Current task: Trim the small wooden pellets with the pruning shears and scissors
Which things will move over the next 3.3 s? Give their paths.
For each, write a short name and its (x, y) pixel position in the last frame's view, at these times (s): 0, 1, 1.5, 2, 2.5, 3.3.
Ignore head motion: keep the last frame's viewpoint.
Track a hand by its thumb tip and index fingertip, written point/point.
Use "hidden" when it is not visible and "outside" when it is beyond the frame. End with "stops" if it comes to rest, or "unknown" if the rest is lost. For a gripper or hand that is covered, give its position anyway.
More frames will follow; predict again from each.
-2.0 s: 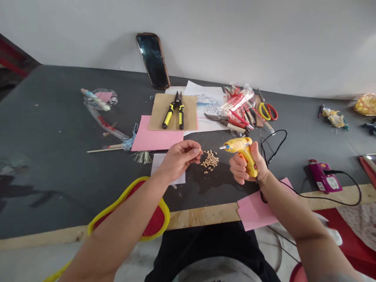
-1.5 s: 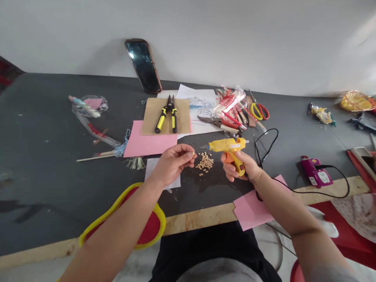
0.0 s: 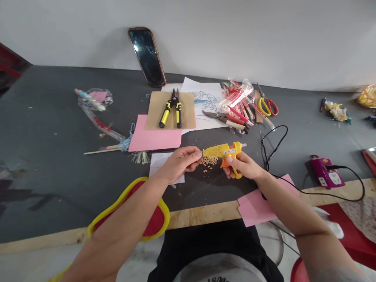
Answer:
yellow hot glue gun: (226, 153) (236, 139) (277, 138) (278, 145) (275, 150) (279, 144)
small wooden pellet: (201, 156) (200, 146) (203, 148) (203, 151) (202, 154) hidden
left hand: (205, 153)/(199, 162) (199, 144)/(198, 146) (201, 149)/(201, 145) (202, 152)/(202, 147) (203, 153)/(199, 151) (205, 159)/(207, 160)
right hand: (226, 157)/(226, 171) (242, 140)/(230, 148) (277, 138)/(273, 141) (277, 145)/(283, 155) (265, 130)/(263, 131) (229, 126)/(229, 122)

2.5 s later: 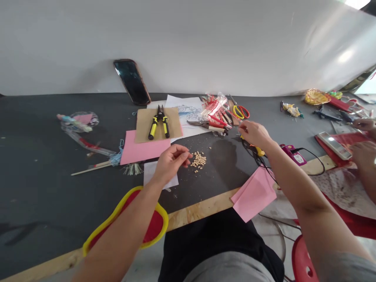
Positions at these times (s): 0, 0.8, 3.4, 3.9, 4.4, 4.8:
long wooden stick: (94, 168) (94, 168) (68, 188) (184, 148) (181, 135) (157, 159)
left hand: (191, 154)/(188, 153) (195, 161)/(196, 162) (12, 220)/(18, 223) (180, 148)/(178, 150) (171, 132)/(174, 136) (156, 131)/(159, 139)
right hand: (240, 129)/(240, 130) (212, 131)/(212, 128) (245, 169)/(239, 162) (199, 150)/(193, 147) (202, 144)/(197, 139) (213, 135)/(211, 133)

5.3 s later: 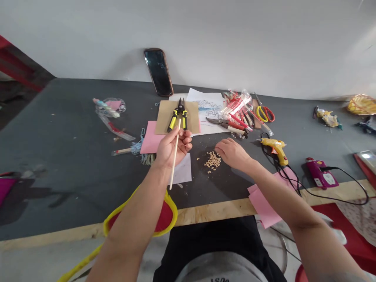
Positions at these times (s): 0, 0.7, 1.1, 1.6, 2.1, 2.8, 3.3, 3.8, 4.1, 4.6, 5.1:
long wooden stick: (175, 154) (176, 154) (177, 155) (176, 153) (183, 154) (182, 157) (191, 164) (189, 164) (193, 168) (201, 171) (199, 174)
red and white pruning shears: (227, 125) (227, 125) (227, 125) (227, 125) (226, 122) (231, 128) (230, 134) stops
small wooden pellet: hidden hidden hidden hidden hidden hidden hidden (221, 166) (224, 154) (222, 153) (222, 156)
left hand: (180, 123)/(180, 135) (179, 123)/(179, 134) (181, 123)/(181, 135) (180, 125)/(181, 133) (181, 129)/(185, 128) (194, 138)/(197, 128) (207, 147)/(209, 140) (204, 144)/(206, 137) (210, 150)/(213, 144) (219, 156)/(223, 153) (218, 160)/(222, 158)
right hand: (217, 148)/(215, 151) (207, 160)/(196, 163) (205, 174)/(203, 173) (238, 127)/(236, 126) (230, 127)/(230, 126) (233, 139)/(236, 138) (228, 145)/(226, 143) (221, 167)/(223, 167) (224, 154)/(224, 158) (222, 153)/(222, 155) (220, 158)/(221, 158)

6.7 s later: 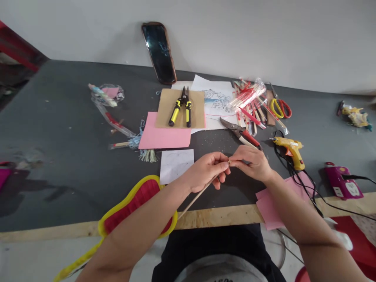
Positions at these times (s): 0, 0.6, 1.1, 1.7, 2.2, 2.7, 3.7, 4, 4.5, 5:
left hand: (234, 165)/(228, 165) (233, 166)/(228, 167) (233, 167)/(227, 169) (234, 168)/(225, 172) (234, 168)/(225, 174) stops
right hand: (228, 163)/(228, 163) (228, 166)/(229, 164) (228, 168)/(228, 165) (229, 169)/(228, 166) stops

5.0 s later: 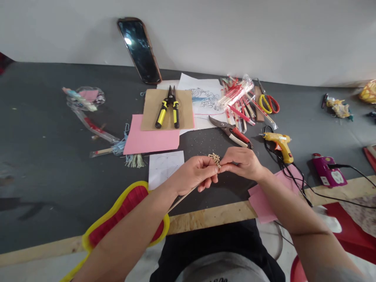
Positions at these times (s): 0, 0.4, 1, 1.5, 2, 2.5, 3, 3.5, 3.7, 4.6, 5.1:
long wooden stick: (192, 189) (192, 189) (192, 189) (192, 189) (190, 189) (184, 182) (195, 192) (185, 178) (135, 151) (142, 127) (155, 121)
red and white pruning shears: (230, 130) (230, 130) (230, 130) (230, 130) (230, 130) (230, 130) (230, 131) (255, 113) (252, 125) (246, 128) (237, 136)
small wooden pellet: (219, 167) (219, 167) (219, 167) (219, 167) (218, 169) (218, 159) hidden hidden hidden hidden hidden
left hand: (224, 169)/(216, 175) (224, 169)/(215, 175) (222, 170)/(215, 176) (222, 171)/(215, 176) (221, 172)/(215, 177) (212, 155)/(204, 161) (225, 171)/(220, 176) (204, 146)/(198, 154) (124, 102)/(126, 124) (146, 121)/(150, 122) (158, 120)/(161, 121)
right hand: (219, 171)/(219, 169) (220, 171)/(219, 169) (219, 171)/(218, 169) (218, 172)/(219, 169) (218, 172)/(219, 171) (218, 160)/(217, 162) (231, 140)/(233, 135) (252, 126)/(247, 128) (246, 134)/(252, 136) (235, 146)/(233, 138) (233, 148)/(227, 142)

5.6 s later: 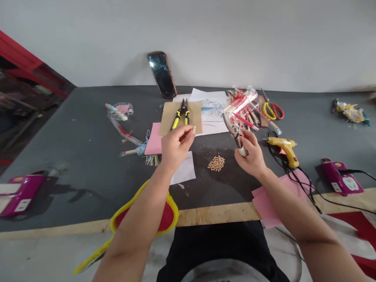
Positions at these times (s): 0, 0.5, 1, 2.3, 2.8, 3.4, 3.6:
long wooden stick: (193, 130) (199, 138) (202, 142) stops
red and white pruning shears: (236, 134) (225, 141) (222, 144) stops
left hand: (194, 131)/(196, 133) (199, 140)/(201, 141) (204, 145)/(204, 149) (207, 146)/(207, 152) (209, 147)/(207, 156) (209, 146)/(207, 156) (207, 145)/(206, 153)
right hand: (239, 150)/(232, 141) (234, 158)/(226, 148) (232, 160)/(223, 150) (231, 158)/(224, 137) (230, 158)/(224, 149) (230, 156)/(224, 144) (230, 155)/(224, 142)

